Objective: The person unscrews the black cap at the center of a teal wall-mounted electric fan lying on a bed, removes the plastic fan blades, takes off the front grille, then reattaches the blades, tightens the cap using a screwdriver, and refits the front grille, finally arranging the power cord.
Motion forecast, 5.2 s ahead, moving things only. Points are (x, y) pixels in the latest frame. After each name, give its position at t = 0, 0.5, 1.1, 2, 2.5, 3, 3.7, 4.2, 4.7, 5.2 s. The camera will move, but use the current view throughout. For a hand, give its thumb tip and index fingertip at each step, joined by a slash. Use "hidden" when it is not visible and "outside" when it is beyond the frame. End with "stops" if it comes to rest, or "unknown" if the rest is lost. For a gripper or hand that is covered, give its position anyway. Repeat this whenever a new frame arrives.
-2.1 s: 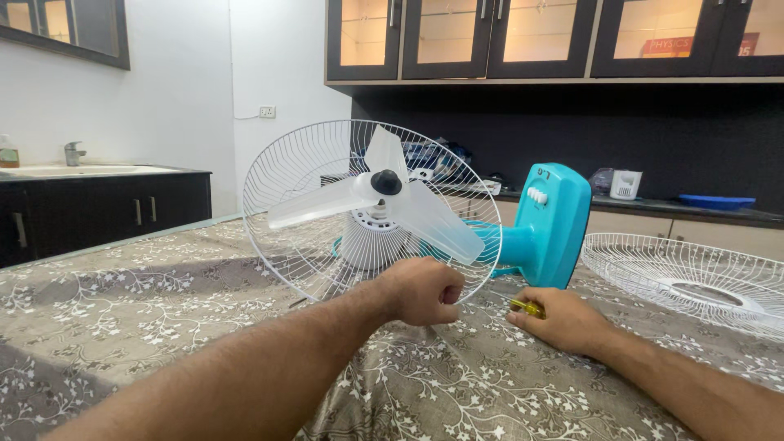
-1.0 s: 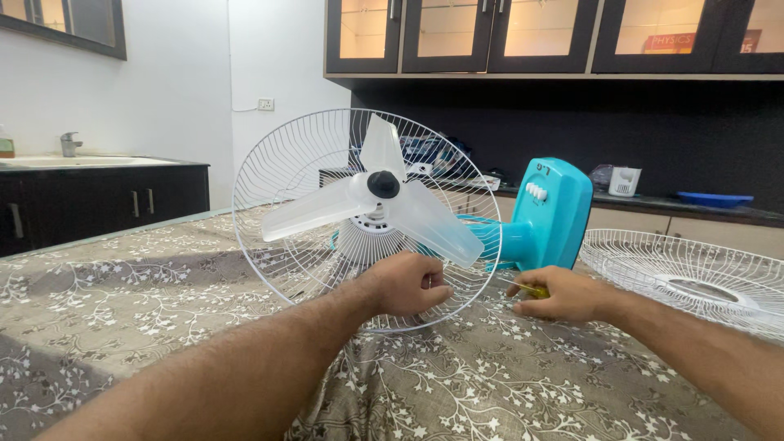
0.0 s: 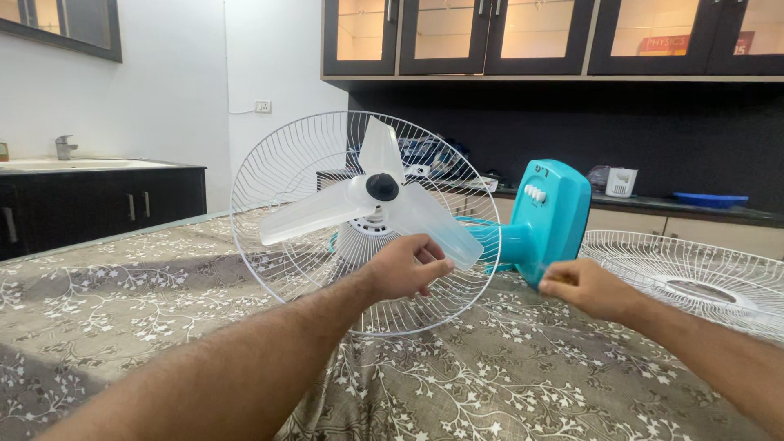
white wire front grille: (696, 281) (698, 277) (683, 209) (485, 125) (462, 137) (477, 157) (514, 154) (636, 38) (433, 168) (384, 202)
yellow-handled screwdriver: (545, 285) (644, 277) (660, 247) (641, 251) (628, 253) (633, 247) (598, 268) (745, 167) (633, 245) (544, 307)
left hand: (448, 266)/(437, 263) (448, 265)/(436, 267) (451, 254)/(440, 260) (357, 156)/(378, 168) (330, 178)/(357, 182) (338, 181)/(365, 187) (365, 166)/(389, 175) (420, 124)/(420, 136) (297, 112)/(319, 114) (261, 187)/(258, 181)
right hand: (543, 289)/(548, 294) (627, 292)/(641, 310) (643, 249)/(657, 270) (538, 266)/(537, 269) (595, 238)/(616, 203) (640, 236)/(610, 249) (587, 276)/(573, 258) (710, 162)/(726, 140) (557, 210)/(590, 170) (510, 234)/(505, 249)

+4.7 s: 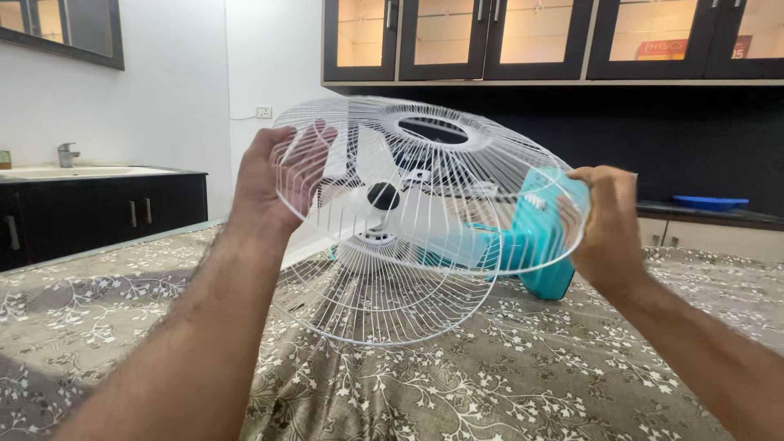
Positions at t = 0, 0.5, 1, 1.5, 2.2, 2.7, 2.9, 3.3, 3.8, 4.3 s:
white wire front grille: (423, 178) (376, 210) (371, 209) (369, 221) stops
yellow-handled screwdriver: (623, 249) (537, 312) (520, 263) (516, 269) (508, 260) (509, 266) (509, 268) (520, 326) (509, 283) (518, 313)
left hand: (287, 122)/(310, 123) (253, 196)/(250, 190) (268, 199)/(211, 193) (269, 212)/(222, 207) (267, 200)/(222, 203) (261, 206)/(216, 211) (256, 208)/(215, 215) (246, 207)/(215, 224) (269, 217)/(225, 224) (266, 222)/(221, 228)
right hand: (548, 215)/(579, 176) (503, 240)/(498, 254) (483, 249)/(492, 252) (485, 257)/(498, 258) (481, 245)/(496, 238) (483, 251)/(497, 246) (485, 249)/(498, 248) (487, 251)/(494, 260) (507, 232)/(497, 265) (504, 237)/(501, 250)

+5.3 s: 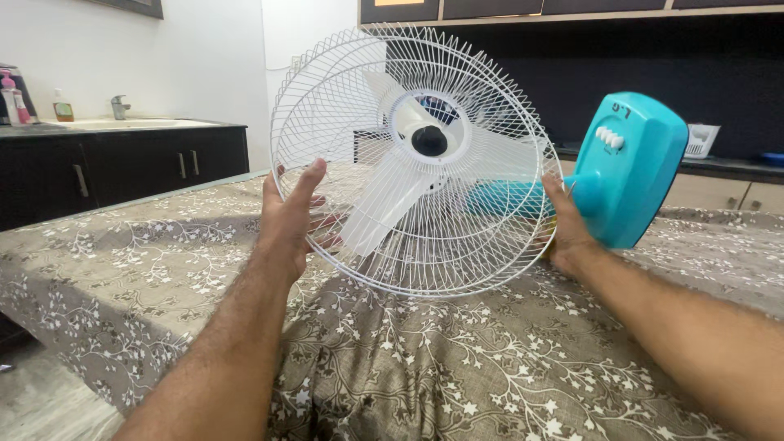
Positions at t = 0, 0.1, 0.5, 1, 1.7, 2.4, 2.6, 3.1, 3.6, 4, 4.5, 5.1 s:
white wire front grille: (421, 157) (420, 155) (480, 133) (527, 150) (523, 156) (525, 160) (525, 160) (528, 159) (531, 158) (524, 159) (522, 161) (517, 160)
yellow-handled screwdriver: (550, 233) (553, 229) (608, 218) (652, 238) (673, 209) (679, 220) (680, 219) (694, 241) (707, 262) (717, 277) (655, 281) (655, 281)
teal electric fan with white blades: (461, 174) (460, 171) (517, 156) (557, 174) (557, 176) (563, 181) stops
teal plastic grille rim band: hidden hidden (437, 172) (437, 172) (437, 172) (437, 172) (437, 172) (434, 175) (436, 172) (436, 174) (441, 136) (441, 166)
left hand: (321, 166)/(275, 170) (321, 167)/(275, 174) (377, 143)/(329, 143) (423, 157)/(366, 160) (367, 145)/(368, 165) (379, 232)/(372, 217) (372, 230)/(364, 215) (370, 206)/(361, 196) (382, 207)/(374, 200) (366, 179)/(359, 175) (369, 180)/(364, 179) (376, 216)/(368, 215)
right hand: (545, 177)/(536, 182) (546, 173)/(543, 177) (604, 164)/(595, 173) (646, 188)/(633, 190) (638, 193)/(635, 202) (645, 200)/(637, 207) (650, 201)/(644, 207) (672, 196)/(648, 208) (660, 204)/(647, 230) (663, 211)/(660, 255) (670, 212)/(656, 242) (650, 180)/(647, 175)

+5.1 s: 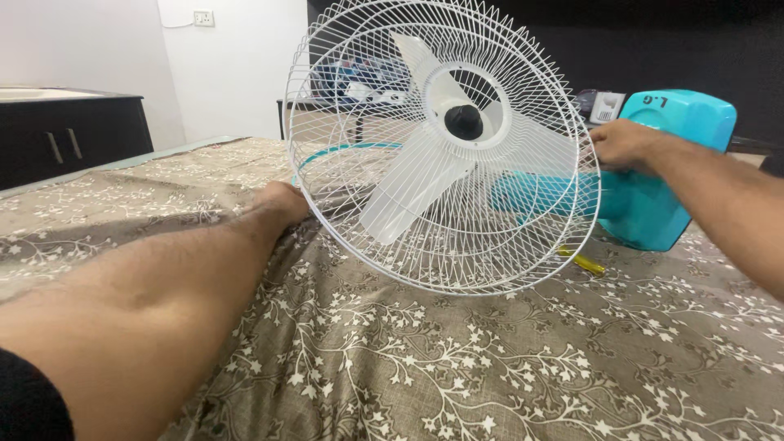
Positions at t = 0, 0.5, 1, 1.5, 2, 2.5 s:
teal plastic grille rim band: (374, 145) (382, 151) (387, 149) (412, 118) (600, 8) (410, 81)
left hand: (311, 201)/(302, 200) (308, 207)/(306, 204) (309, 208)/(306, 205) (279, 154)/(281, 154) (243, 142)/(235, 137) (255, 154)/(258, 159)
right hand: (582, 155)/(580, 151) (572, 126)/(561, 141) (549, 135)/(549, 132) (565, 121)/(561, 105) (607, 77)/(601, 69) (593, 141)/(594, 160)

